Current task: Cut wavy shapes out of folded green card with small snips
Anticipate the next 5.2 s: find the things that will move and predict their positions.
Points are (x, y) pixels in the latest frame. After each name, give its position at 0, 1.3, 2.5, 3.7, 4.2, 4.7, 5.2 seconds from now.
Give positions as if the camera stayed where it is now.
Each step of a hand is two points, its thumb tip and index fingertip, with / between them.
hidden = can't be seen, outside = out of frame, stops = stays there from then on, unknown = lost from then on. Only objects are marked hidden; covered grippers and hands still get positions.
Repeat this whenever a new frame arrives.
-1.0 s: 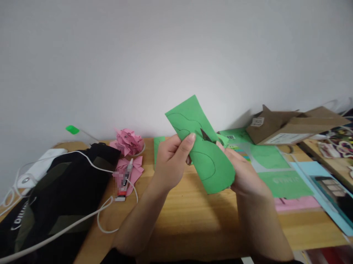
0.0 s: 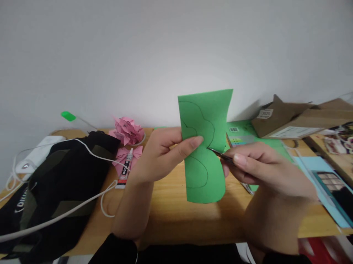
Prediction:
folded green card with drawn wavy outline: (204, 145) (205, 154) (163, 154) (195, 180) (185, 154) (198, 149) (217, 157)
small black snips with blue grips: (226, 158) (228, 164) (210, 170) (223, 170) (245, 171) (219, 190) (219, 192)
left hand: (203, 137)/(188, 161) (209, 143)/(189, 164) (164, 147)/(157, 157) (200, 170)/(188, 187) (183, 144)/(183, 156) (194, 135)/(188, 155) (212, 139)/(200, 170)
right hand: (233, 155)/(228, 180) (233, 164)/(228, 184) (209, 170)/(221, 185) (203, 178)/(219, 188) (234, 179)/(221, 165) (209, 159)/(208, 177) (206, 160)/(205, 182)

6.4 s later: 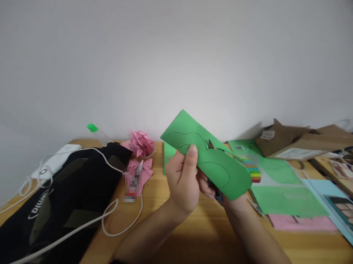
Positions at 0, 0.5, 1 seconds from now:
right hand: (204, 163)/(205, 188) (219, 150)/(201, 179) (215, 158)/(207, 182)

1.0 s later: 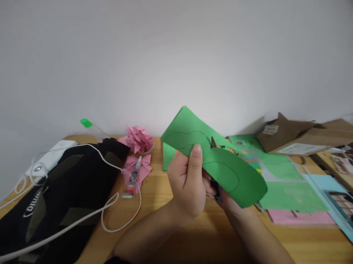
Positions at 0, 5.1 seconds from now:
folded green card with drawn wavy outline: (212, 157) (223, 164)
left hand: (198, 146)/(203, 175) (213, 145)/(195, 171)

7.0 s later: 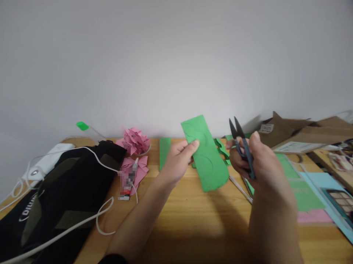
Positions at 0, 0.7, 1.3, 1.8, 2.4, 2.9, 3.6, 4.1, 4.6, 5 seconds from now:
folded green card with drawn wavy outline: (205, 153) (215, 173) (205, 160) (215, 170) (218, 172) (220, 173) (220, 179) (219, 181) (217, 183) (215, 185)
small black snips with blue grips: (243, 147) (243, 152) (231, 160) (229, 156) (224, 149) (224, 150) (228, 156) (229, 157) (229, 159) (229, 160)
left hand: (203, 138)/(191, 154) (221, 153)/(212, 166) (202, 141)/(198, 156) (209, 150)/(200, 169) (215, 150)/(201, 172) (216, 150)/(201, 173) (213, 153)/(200, 176) (213, 155)/(201, 177) (211, 157)/(197, 177) (212, 158)/(197, 178)
right hand: (242, 133)/(228, 150) (224, 156)/(233, 163) (236, 155)/(236, 176) (229, 147)/(223, 172) (228, 149)/(232, 175) (227, 149)/(231, 174) (229, 155)/(237, 177) (230, 155)/(243, 181) (232, 155)/(240, 183) (231, 157)/(244, 186)

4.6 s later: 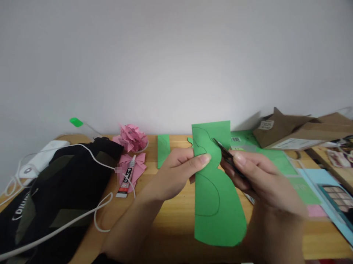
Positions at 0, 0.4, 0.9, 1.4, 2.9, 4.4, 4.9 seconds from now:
folded green card with drawn wavy outline: (215, 182) (214, 184) (212, 186) (209, 189) hidden (217, 186) (210, 177)
small black snips with blue grips: (228, 157) (228, 158) (229, 159) (229, 163) (249, 153) (246, 147) (265, 141)
right hand: (232, 153)/(239, 182) (231, 155)/(244, 185) (232, 154)/(247, 185) (232, 158)/(248, 186) (259, 143)/(237, 164) (222, 153)/(245, 170) (239, 144)/(234, 150)

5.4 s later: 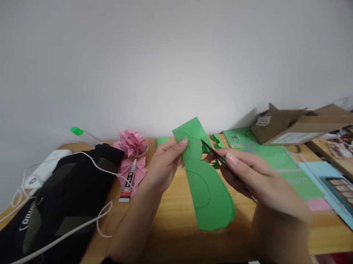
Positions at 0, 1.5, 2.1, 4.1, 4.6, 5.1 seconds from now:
folded green card with drawn wavy outline: (202, 176) (208, 197) (207, 199) hidden (209, 193) (214, 197)
small black snips with blue grips: (221, 158) (220, 164) (220, 166) (218, 160) (216, 159) (216, 157)
left hand: (191, 138)/(181, 156) (203, 159)/(195, 178) (206, 161)/(201, 177) unknown
right hand: (224, 154)/(216, 174) (223, 160)/(225, 189) (221, 160)/(234, 190) (219, 152)/(231, 183) (217, 155)/(230, 180) (216, 149)/(224, 179)

